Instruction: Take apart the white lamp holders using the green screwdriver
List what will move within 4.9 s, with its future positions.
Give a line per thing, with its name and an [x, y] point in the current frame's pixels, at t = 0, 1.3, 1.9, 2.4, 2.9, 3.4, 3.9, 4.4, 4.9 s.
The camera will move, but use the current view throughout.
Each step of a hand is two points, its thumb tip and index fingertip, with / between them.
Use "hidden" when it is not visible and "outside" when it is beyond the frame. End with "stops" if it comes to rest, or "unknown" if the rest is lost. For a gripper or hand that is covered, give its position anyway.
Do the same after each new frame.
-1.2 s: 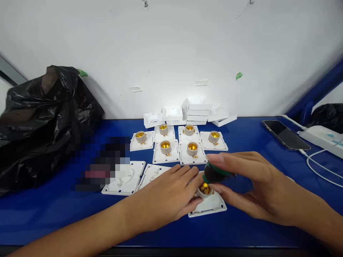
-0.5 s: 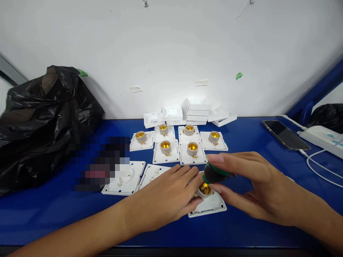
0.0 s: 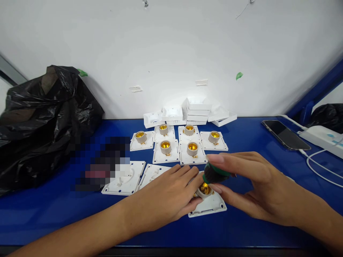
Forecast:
green and black screwdriver: [215, 173] [215, 174] [215, 174] [215, 172] [232, 169] [226, 165] [219, 164] [220, 163] [217, 167]
left hand: [202, 200]/[201, 192] [204, 199]/[202, 192] [203, 201]/[199, 194] [204, 202]/[202, 190] [204, 202]/[208, 184] [203, 201]/[205, 187] stops
right hand: [219, 182]/[199, 162] [219, 182]/[199, 162] [218, 182]/[200, 161] [218, 183]/[203, 159] [216, 179]/[227, 150] [214, 178]/[221, 145] [216, 178]/[211, 147] [210, 171]/[226, 146] [213, 181]/[226, 155]

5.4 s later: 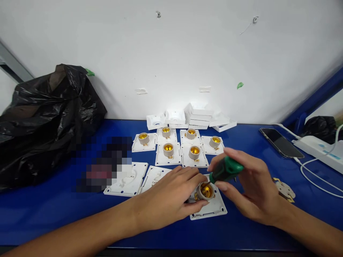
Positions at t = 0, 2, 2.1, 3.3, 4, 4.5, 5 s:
green and black screwdriver: [223, 171] [227, 171] [227, 171] [226, 181] [227, 185] [225, 175] [227, 180]

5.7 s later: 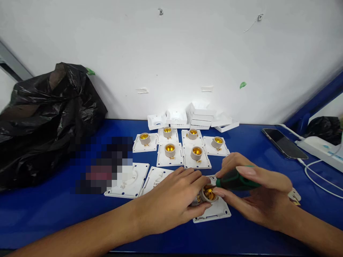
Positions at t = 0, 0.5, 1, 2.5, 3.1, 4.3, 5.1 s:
green and black screwdriver: [234, 181] [228, 170] [226, 170] [228, 178] [227, 168] [232, 183] [246, 147]
right hand: [221, 189]/[244, 166] [220, 187]/[232, 157] [223, 187]/[233, 159] [221, 185]/[235, 159] [222, 185]/[240, 154] [218, 192]/[239, 171] [234, 152]/[245, 126]

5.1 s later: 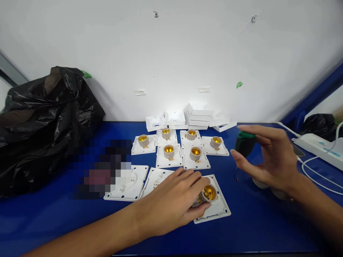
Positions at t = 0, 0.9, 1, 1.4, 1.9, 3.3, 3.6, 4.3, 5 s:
green and black screwdriver: [244, 146] [255, 144] [256, 145] [253, 148] [253, 151] [268, 204] [264, 196] [253, 176] [264, 181]
white lamp holder with brass socket: [210, 200] [209, 199] [209, 198] [209, 198] [209, 198] [211, 198] [211, 198] [210, 199] [206, 207]
small dark screw: [237, 180] [215, 183] [212, 182] [208, 184] [207, 185] hidden hidden hidden hidden
left hand: [210, 207]/[209, 193] [215, 207]/[210, 186] [214, 200]/[210, 183] [207, 187]/[209, 190] [205, 187]/[207, 190] [202, 185]/[204, 187] [209, 191]/[207, 183] [210, 206]/[213, 187] [210, 212]/[207, 197]
right hand: [232, 151]/[242, 126] [245, 143]/[270, 116] [244, 145]/[271, 119] [239, 150]/[269, 125] [238, 158]/[274, 129] [230, 204]/[229, 188] unknown

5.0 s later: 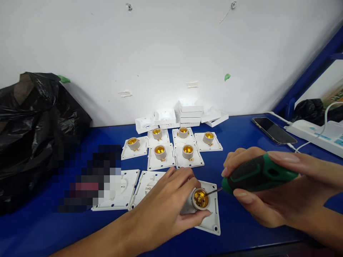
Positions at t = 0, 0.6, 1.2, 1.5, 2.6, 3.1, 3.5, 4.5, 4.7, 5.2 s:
green and black screwdriver: [252, 176] [231, 184] [223, 183] [224, 182] [224, 182] [226, 183] [225, 184] [225, 188] [224, 187] [221, 189]
right hand: [225, 190]/[227, 170] [220, 200]/[233, 164] [213, 202]/[221, 162] [214, 202]/[222, 161] [215, 207]/[223, 162] [216, 208]/[226, 164] [216, 210]/[223, 166] [217, 209]/[221, 170] [214, 204]/[219, 170] [214, 208]/[221, 182]

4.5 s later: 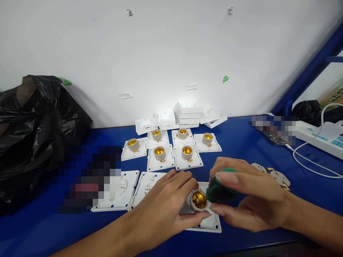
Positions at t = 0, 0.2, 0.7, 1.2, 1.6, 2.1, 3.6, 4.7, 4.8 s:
green and black screwdriver: [221, 187] [220, 186] [217, 188] [223, 190] [221, 187] [221, 190] [217, 176] [214, 179] [213, 177]
left hand: [207, 211]/[198, 201] [206, 211]/[197, 200] [206, 210]/[197, 201] [208, 211]/[197, 201] [207, 211]/[196, 201] [207, 209]/[196, 202] [207, 213]/[197, 201] [207, 211]/[203, 193] [207, 211]/[202, 194]
right hand: [214, 208]/[215, 169] [211, 203]/[214, 170] [211, 207]/[215, 181] [210, 205]/[220, 174] [211, 202]/[223, 172] [214, 205]/[211, 186] [210, 198]/[214, 163] [207, 204]/[209, 157] [208, 202]/[207, 158]

